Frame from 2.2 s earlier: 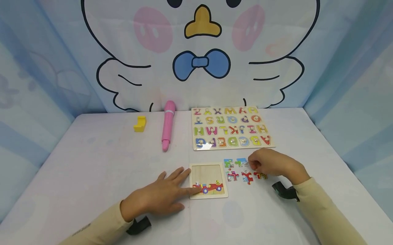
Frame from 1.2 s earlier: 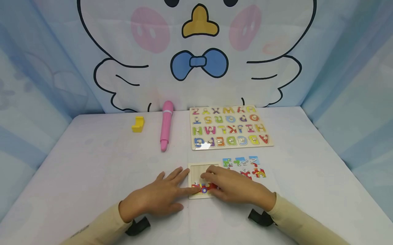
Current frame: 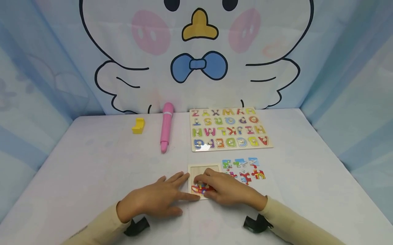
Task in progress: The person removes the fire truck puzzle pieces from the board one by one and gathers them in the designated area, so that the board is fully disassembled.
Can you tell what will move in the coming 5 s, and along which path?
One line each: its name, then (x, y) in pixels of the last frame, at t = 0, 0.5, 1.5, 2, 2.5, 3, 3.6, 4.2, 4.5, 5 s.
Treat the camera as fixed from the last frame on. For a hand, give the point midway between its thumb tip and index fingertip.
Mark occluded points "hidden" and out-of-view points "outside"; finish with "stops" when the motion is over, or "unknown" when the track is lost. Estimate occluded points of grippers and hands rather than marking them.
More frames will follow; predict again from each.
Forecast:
red and yellow truck-end puzzle piece: (196, 189) (198, 189) (236, 194) (235, 193) (235, 192) hidden hidden hidden hidden (234, 192)
red puzzle piece with blue wheel: (204, 191) (204, 191) (204, 191) (204, 191) (204, 191) (204, 191) (205, 192) (205, 192) (206, 191) (225, 176)
right hand: (200, 187) (201, 185) (237, 187) (233, 185) (232, 186) (214, 184) (208, 189) (209, 188) (210, 188) (227, 175)

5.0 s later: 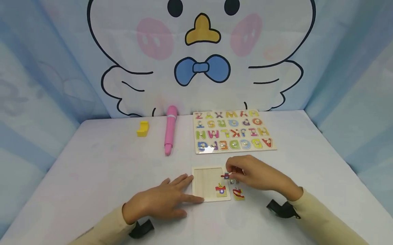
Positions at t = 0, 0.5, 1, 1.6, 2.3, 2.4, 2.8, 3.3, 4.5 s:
red puzzle piece with blue wheel: (228, 178) (252, 191) (253, 196) (252, 195) hidden hidden hidden hidden hidden
right hand: (230, 177) (255, 189) (255, 193) (253, 193) (223, 184) (218, 186) (218, 188) stops

